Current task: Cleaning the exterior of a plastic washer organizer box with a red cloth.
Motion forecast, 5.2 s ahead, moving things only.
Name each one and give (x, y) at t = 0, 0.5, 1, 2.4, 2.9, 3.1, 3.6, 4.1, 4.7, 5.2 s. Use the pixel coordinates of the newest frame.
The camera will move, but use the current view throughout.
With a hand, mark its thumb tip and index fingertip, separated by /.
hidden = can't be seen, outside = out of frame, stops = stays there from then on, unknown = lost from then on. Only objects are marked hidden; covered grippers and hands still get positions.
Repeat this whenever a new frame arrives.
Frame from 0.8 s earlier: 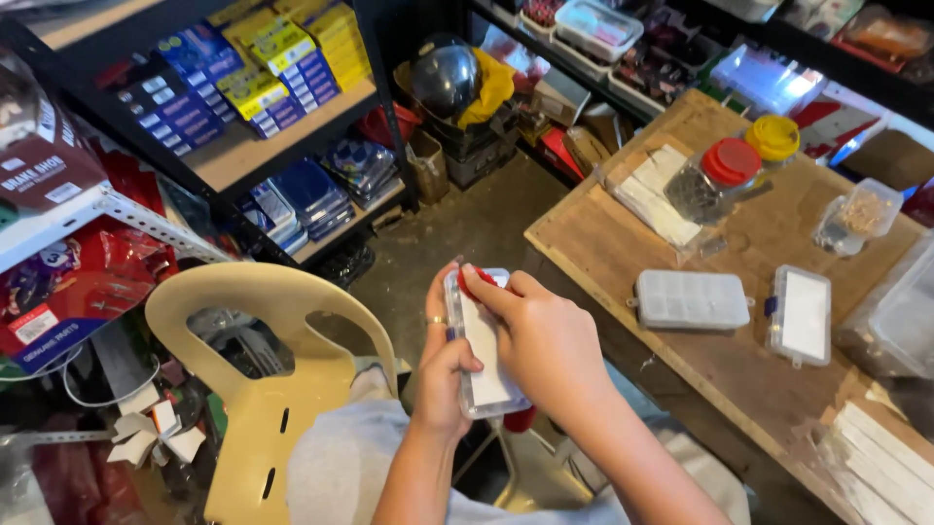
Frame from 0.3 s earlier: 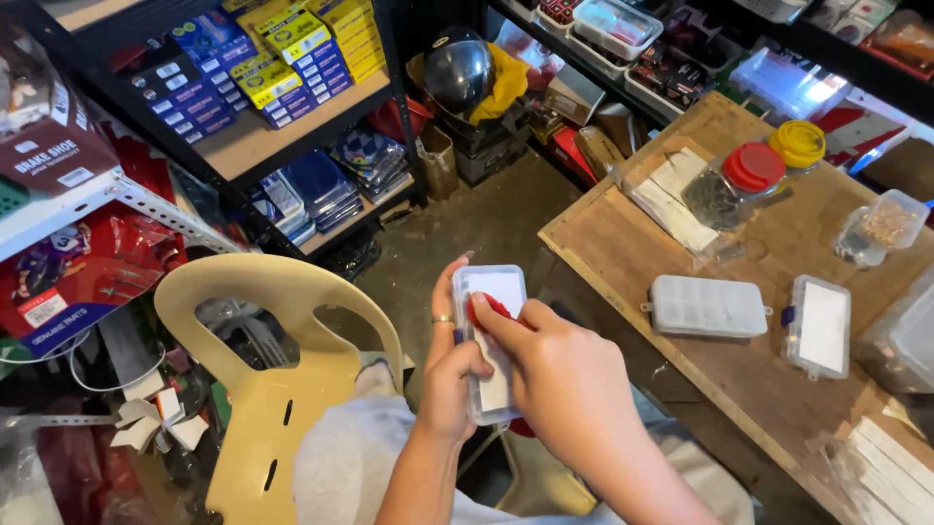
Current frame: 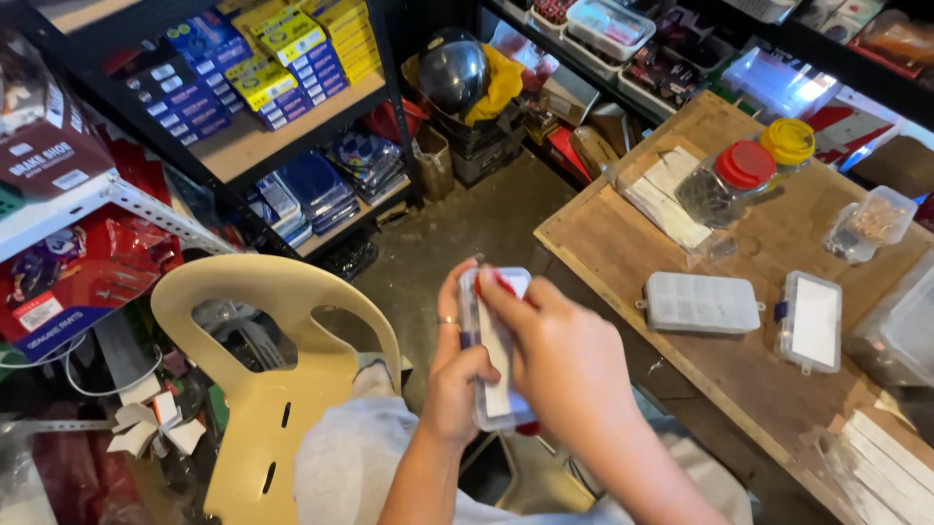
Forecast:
red cloth: (496, 283) (496, 294) (515, 283) (504, 341) (501, 325) (503, 335) (527, 325) (499, 343) (480, 325) (498, 323)
left hand: (490, 375)/(473, 264) (478, 378)/(463, 256) (499, 373)/(473, 263) (460, 304)/(469, 260) (457, 303)/(466, 259) (449, 296)/(453, 261) (461, 305)/(462, 253) (463, 305)/(475, 259) (462, 309)/(475, 267) (470, 312)/(490, 271)
right hand: (504, 327)/(488, 276) (487, 325)/(478, 296) (496, 288)/(505, 278) (502, 352)/(499, 343) (487, 330)/(486, 319) (491, 342)/(486, 329) (503, 328)/(503, 321) (513, 354)/(498, 342) (518, 364)/(482, 324) (523, 369)/(494, 329)

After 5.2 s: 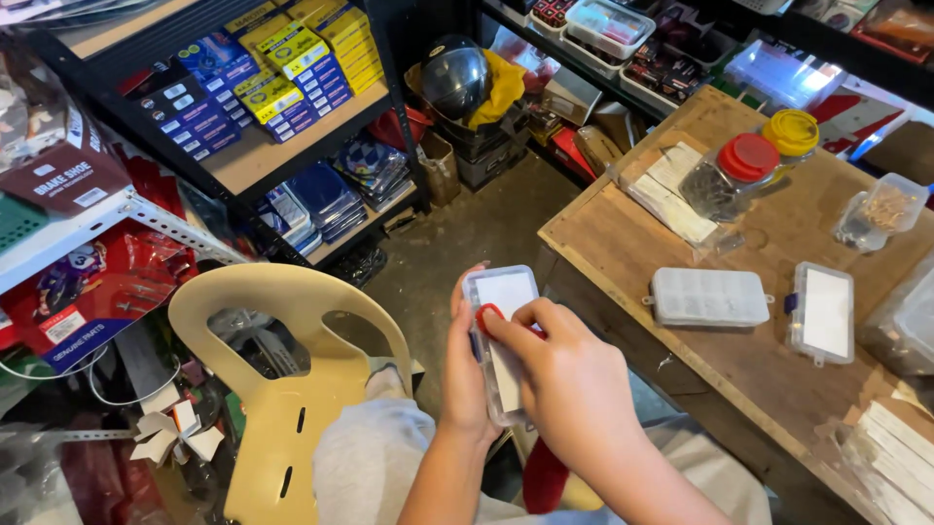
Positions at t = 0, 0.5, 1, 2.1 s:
red cloth: (493, 316) (499, 331) (490, 348) (513, 326)
right hand: (519, 361)/(490, 323) (517, 375)/(499, 335) (498, 392)/(495, 340) (544, 359)/(515, 328)

